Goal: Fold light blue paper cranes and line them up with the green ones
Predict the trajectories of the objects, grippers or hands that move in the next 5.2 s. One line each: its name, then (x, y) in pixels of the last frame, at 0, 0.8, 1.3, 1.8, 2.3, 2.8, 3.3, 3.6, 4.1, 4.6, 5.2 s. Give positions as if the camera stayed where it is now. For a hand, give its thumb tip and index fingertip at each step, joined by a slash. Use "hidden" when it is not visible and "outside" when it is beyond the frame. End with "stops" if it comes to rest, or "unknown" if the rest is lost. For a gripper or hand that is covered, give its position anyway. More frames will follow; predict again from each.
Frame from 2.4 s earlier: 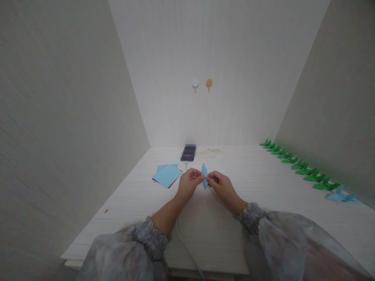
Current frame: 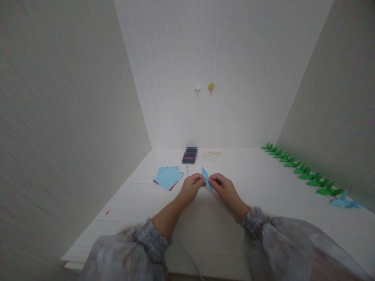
light blue folded paper crane: (207, 180) (207, 181) (206, 182) (208, 183) (208, 182) (207, 179) (206, 179) (200, 180) (194, 178) (191, 177) (192, 174)
left hand: (206, 179)/(205, 182) (207, 181)/(206, 181) (206, 181)/(206, 181) (207, 182)/(208, 183) (207, 182)/(206, 182) (207, 178)/(206, 180) (207, 178)/(205, 180) (203, 176)/(199, 179) (198, 175)/(192, 179) (194, 172)/(189, 177) (196, 172)/(192, 176)
right hand: (211, 181)/(209, 182) (210, 181)/(209, 182) (211, 179)/(211, 179) (210, 181)/(211, 181) (210, 180)/(211, 181) (210, 181)/(209, 180) (210, 181)/(210, 181) (205, 175)/(205, 174) (191, 155)/(188, 150) (185, 155)/(184, 148) (180, 159)/(180, 160)

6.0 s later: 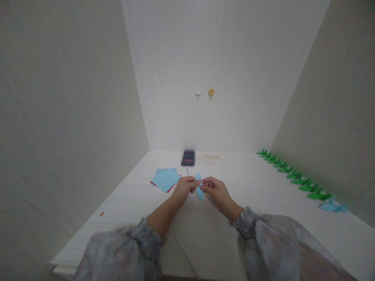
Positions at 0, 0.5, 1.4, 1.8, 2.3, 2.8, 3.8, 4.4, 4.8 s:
light blue folded paper crane: (200, 187) (202, 191) (201, 195) (200, 198) (201, 206) (202, 200) (201, 187) (204, 187) (203, 181)
left hand: (201, 180)/(195, 188) (205, 186)/(203, 188) (207, 190)/(202, 191) (206, 191)/(201, 192) (209, 199)/(201, 197) (209, 192)/(202, 194) (200, 182)/(200, 180) (203, 185)/(204, 180) (202, 181)/(202, 182)
right hand: (201, 187)/(202, 184) (205, 184)/(203, 184) (207, 181)/(203, 184) (202, 185)/(203, 187) (209, 179)/(210, 186) (204, 184)/(206, 189) (206, 186)/(203, 183) (208, 183)/(206, 185) (207, 182)/(205, 182)

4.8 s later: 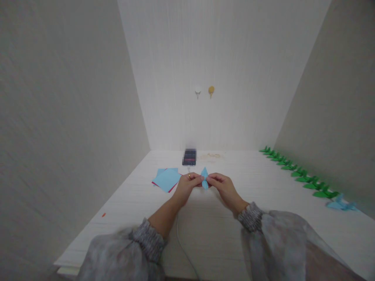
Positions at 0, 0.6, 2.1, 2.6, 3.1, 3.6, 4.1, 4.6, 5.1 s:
light blue folded paper crane: (204, 179) (204, 182) (206, 179) (206, 180) (205, 180) (204, 187) stops
left hand: (203, 178)/(203, 180) (205, 179)/(201, 180) (205, 180)/(202, 178) (204, 180)/(201, 178) (205, 178)/(199, 172) (205, 176)/(203, 181) (203, 175)/(200, 183) (201, 172)/(199, 183) (206, 177)/(202, 183)
right hand: (209, 179)/(206, 180) (207, 179)/(209, 181) (208, 176)/(209, 178) (207, 177)/(210, 176) (207, 177)/(211, 173) (203, 180)/(208, 177) (203, 182)/(207, 179) (200, 184)/(204, 179) (202, 186)/(206, 176)

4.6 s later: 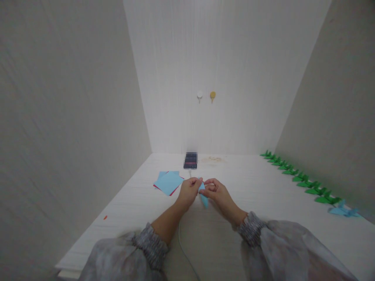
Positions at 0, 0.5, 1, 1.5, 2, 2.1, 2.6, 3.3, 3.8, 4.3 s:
light blue folded paper crane: (203, 194) (206, 194) (204, 193) (209, 180) (201, 182) (201, 183) (206, 192) (209, 188) (206, 183) (205, 182)
left hand: (203, 178)/(200, 189) (208, 184)/(204, 189) (206, 183)/(202, 190) (202, 177)/(203, 181) (201, 178)/(201, 181) (201, 179)/(201, 182) (205, 185)/(203, 184) (207, 190)/(205, 184) (207, 187)/(203, 185) (206, 186)/(203, 186)
right hand: (202, 191)/(206, 185) (204, 193)/(208, 182) (203, 192)/(203, 194) (209, 185)/(210, 188) (204, 194)/(199, 183) (205, 195)/(199, 184) (208, 190)/(204, 189) (210, 188)/(207, 187) (209, 187)/(208, 188) (209, 185)/(208, 188)

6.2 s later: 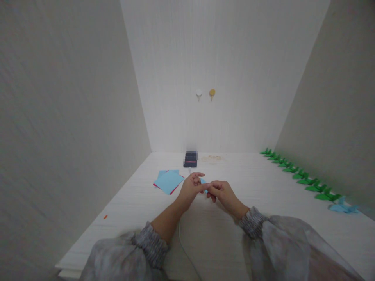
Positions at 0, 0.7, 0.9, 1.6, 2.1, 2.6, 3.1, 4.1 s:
light blue folded paper crane: (204, 185) (204, 185) (205, 186) (205, 183) (205, 183) (207, 178) stops
left hand: (208, 182)/(204, 175) (205, 182)/(199, 176) (206, 181)/(200, 176) (204, 179)/(198, 173) (196, 171)/(195, 170) (211, 182)/(206, 178) (206, 182)/(204, 177) (204, 181)/(202, 179)
right hand: (206, 186)/(207, 196) (204, 189)/(205, 197) (203, 190)/(206, 197) (205, 187)/(208, 195) (206, 187)/(209, 194) (209, 185)/(209, 188) (207, 184)/(207, 181) (207, 184)/(206, 184)

